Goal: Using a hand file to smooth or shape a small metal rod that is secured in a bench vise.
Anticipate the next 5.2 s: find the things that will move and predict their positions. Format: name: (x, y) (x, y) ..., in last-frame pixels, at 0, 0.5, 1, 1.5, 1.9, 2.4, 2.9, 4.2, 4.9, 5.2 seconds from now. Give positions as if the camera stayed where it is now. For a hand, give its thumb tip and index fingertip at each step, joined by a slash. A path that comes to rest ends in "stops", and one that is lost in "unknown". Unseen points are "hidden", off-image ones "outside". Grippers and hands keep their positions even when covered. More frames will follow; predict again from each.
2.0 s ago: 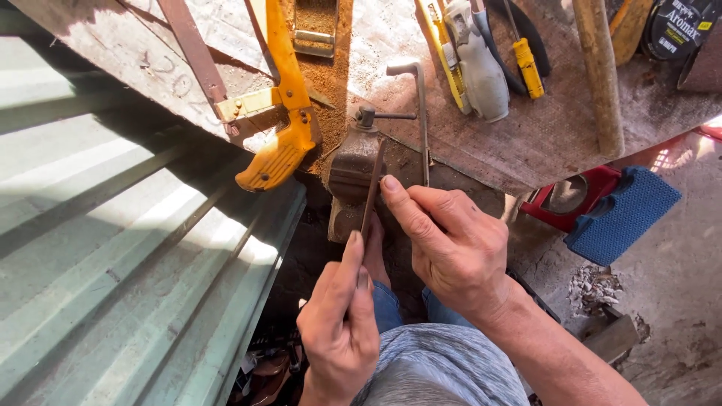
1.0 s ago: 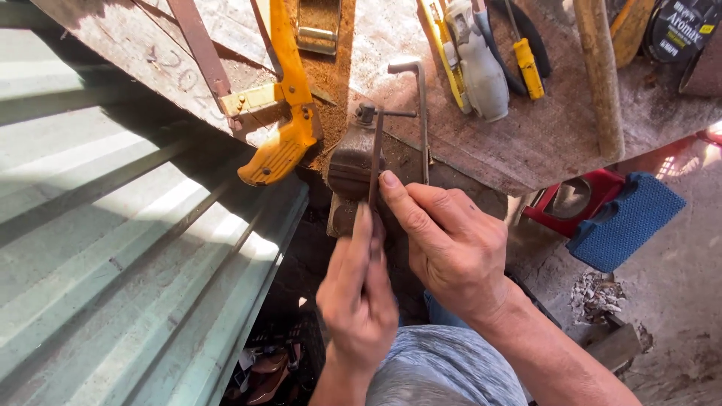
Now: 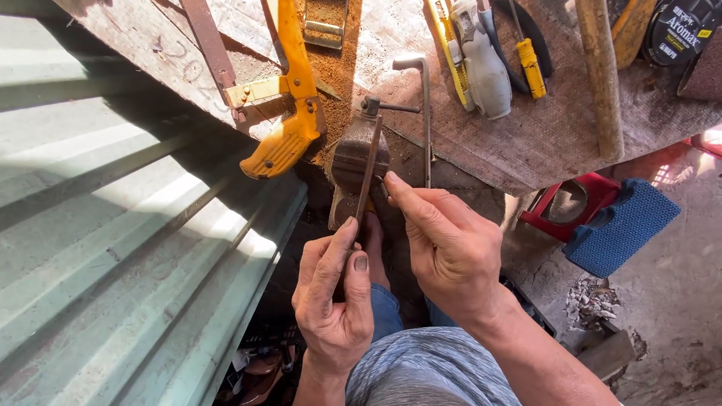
hand file with wooden handle: (363, 201) (367, 193) (358, 193) (376, 187) (370, 193) (367, 199) (373, 201) (376, 191) (323, 234) (402, 258)
thin metal awl with wooden handle: (391, 198) (392, 195) (392, 193) (396, 192) (391, 195) (392, 188) (391, 193) (399, 198) (435, 199) (516, 300)
left hand: (357, 259)/(352, 226) (372, 249)/(352, 220) (356, 254)/(348, 213) (376, 249)/(366, 215) (376, 252)/(362, 221) (376, 253)/(352, 218) (376, 254)/(365, 221) (377, 247)/(368, 216) (346, 291)/(304, 253) (413, 324)/(387, 282)
right hand: (408, 202)/(391, 178) (409, 198)/(395, 172) (412, 196)/(395, 171) (420, 196)/(396, 173) (422, 196)/(393, 174) (412, 191)/(395, 166) (412, 196)/(393, 171) (409, 195)/(392, 162) (450, 218)/(433, 182) (529, 308)/(508, 288)

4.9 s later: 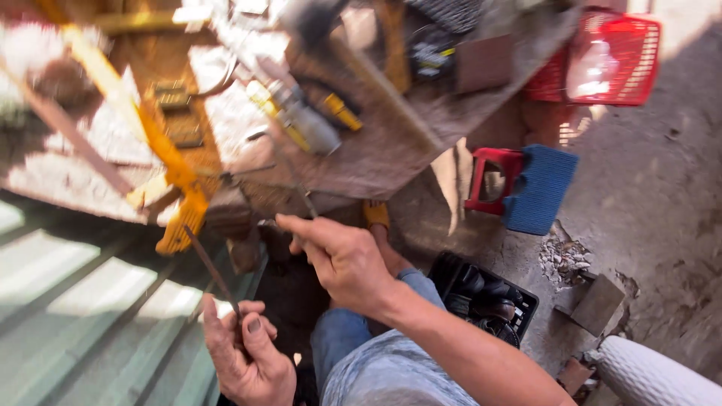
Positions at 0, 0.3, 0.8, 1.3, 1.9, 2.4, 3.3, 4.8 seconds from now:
hand file with wooden handle: (219, 282) (296, 279) (370, 255) (331, 216) (316, 204) (293, 161) (283, 311) (234, 244)
thin metal awl with wooden handle: (288, 229) (390, 281) (416, 264) (504, 220) (510, 226) (505, 236) (380, 296) (262, 227)
L-shaped metal socket wrench: (291, 169) (291, 169) (291, 169) (291, 169) (291, 169) (267, 118) (268, 128) (268, 128)
left hand: (251, 319)/(206, 301) (322, 328)/(292, 302) (378, 302)/(364, 267) (360, 219)/(332, 211) (341, 209)/(343, 217) (316, 181)/(319, 189) (291, 340)/(291, 324) (244, 277)/(228, 251)
right hand: (305, 238)/(281, 218) (399, 284)/(384, 274) (421, 265)/(409, 257) (502, 217)/(489, 220) (507, 222)/(497, 226) (501, 232)/(490, 235) (380, 299)/(373, 294) (267, 222)/(252, 216)

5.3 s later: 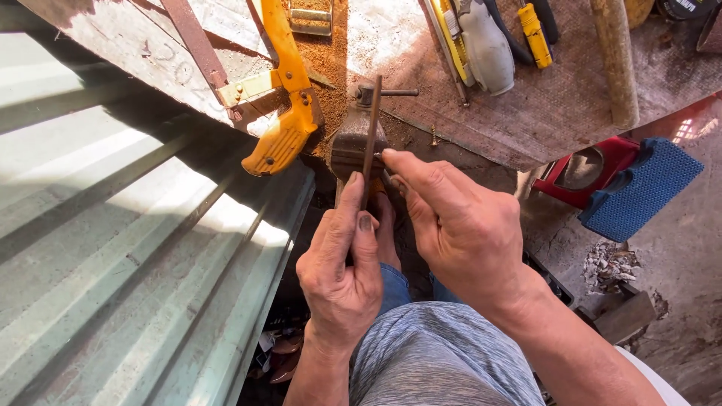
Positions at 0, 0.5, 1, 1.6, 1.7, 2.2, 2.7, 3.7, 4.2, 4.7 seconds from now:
hand file with wooden handle: (368, 164) (376, 159) (351, 209) (289, 168) (300, 144) (316, 128) (304, 136) (307, 185) (339, 196) (384, 183)
thin metal awl with wooden handle: (395, 178) (395, 185) (427, 179) (450, 109) (437, 95) (408, 87) (389, 53) (410, 176) stops
metal vise crank handle: (387, 92) (387, 92) (387, 92) (387, 92) (387, 92) (363, 93) (358, 94) (376, 90) stops
left hand: (363, 221)/(356, 184) (385, 217)/(367, 182) (353, 255)/(341, 226) (341, 204)/(303, 181) (357, 194)/(307, 160) (366, 179)/(324, 144) (357, 186)/(318, 151) (326, 236)/(314, 197) (344, 243)/(339, 203) (378, 238)/(362, 198)
right hand: (408, 179)/(392, 151) (406, 183)/(386, 155) (439, 188)/(425, 167) (432, 111)/(420, 78) (413, 88)/(397, 57) (369, 85)/(372, 72) (384, 71)/(309, 59) (436, 178)/(400, 154) (428, 165)/(398, 152) (427, 164)/(398, 154)

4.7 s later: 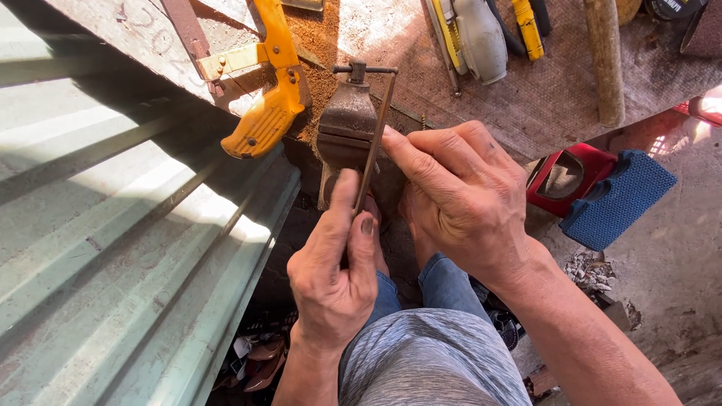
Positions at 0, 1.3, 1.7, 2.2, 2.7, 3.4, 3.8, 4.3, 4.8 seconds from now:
hand file with wooden handle: (370, 167) (363, 179) (365, 201) (365, 183) (363, 172) (364, 170) (366, 177) (365, 175) (365, 168)
thin metal awl with wooden handle: (397, 157) (389, 166) (390, 173) (396, 167) (393, 159) stops
left hand: (363, 224)/(347, 182) (367, 226)/(354, 195) (368, 243)/(357, 215) (369, 230)/(357, 198) (366, 221)/(358, 189) (365, 222)/(355, 189) (372, 227)/(359, 191) (371, 221)/(358, 188) (374, 217)/(360, 183)
right hand: (416, 148)/(386, 133) (405, 156)/(384, 138) (403, 160)/(388, 138) (407, 159)/(392, 136) (404, 148)/(390, 124) (405, 156)/(390, 135) (411, 153)/(390, 131) (415, 154)/(390, 133) (411, 158)/(390, 131)

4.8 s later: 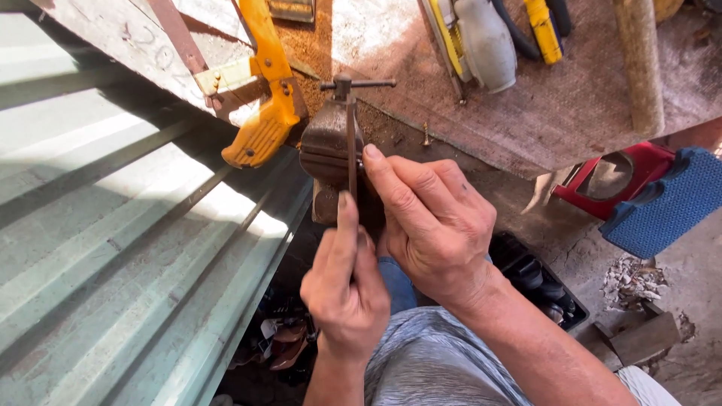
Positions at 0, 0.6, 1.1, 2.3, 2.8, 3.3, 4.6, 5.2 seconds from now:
hand file with wooden handle: (352, 186) (351, 172) (324, 186) (349, 197) (353, 193) (324, 200) (347, 172) (355, 169)
left hand: (362, 236)/(344, 203) (363, 230)/(345, 192) (329, 241)/(311, 207) (346, 247)/(337, 211) (349, 245)/(340, 210) (318, 248)/(311, 213) (347, 231)/(335, 192) (355, 230)/(345, 191)
right hand: (391, 183)/(372, 152) (391, 185)/(372, 152) (383, 172)/(367, 151) (379, 162)/(369, 142) (387, 162)/(371, 140) (384, 166)/(369, 151) (375, 175)/(365, 168) (373, 172)/(364, 165)

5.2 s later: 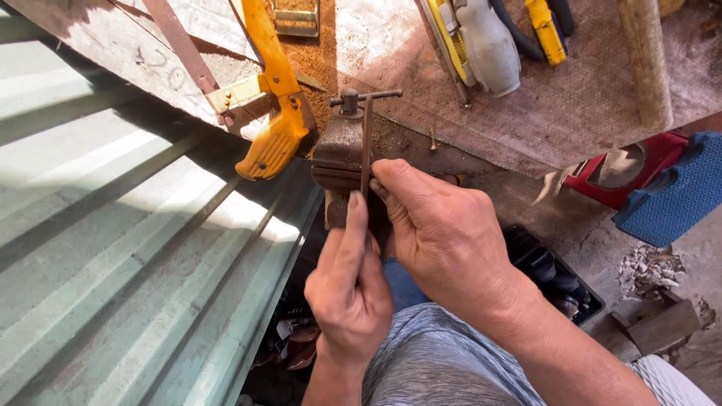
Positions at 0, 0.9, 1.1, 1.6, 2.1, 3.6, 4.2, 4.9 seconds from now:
hand file with wooden handle: (364, 184) (360, 180) (360, 196) (360, 199) (363, 194) (347, 302) (507, 306) (556, 298)
thin metal awl with wooden handle: (382, 184) (381, 186) (380, 186) (380, 187) (380, 188) (452, 246) (585, 309) (691, 294)
left hand: (367, 242)/(356, 205) (364, 234)/(350, 201) (362, 246)/(349, 214) (366, 253)/(350, 218) (364, 248)/(351, 212) (384, 316)/(383, 303) (554, 340)/(549, 327) (588, 352)/(579, 317)
right hand: (383, 187)/(373, 180) (379, 187)/(374, 187) (379, 189)/(374, 187) (381, 187)/(373, 184) (385, 185)/(372, 179) (459, 245)/(434, 225) (612, 286)/(590, 262) (699, 321)/(668, 268)

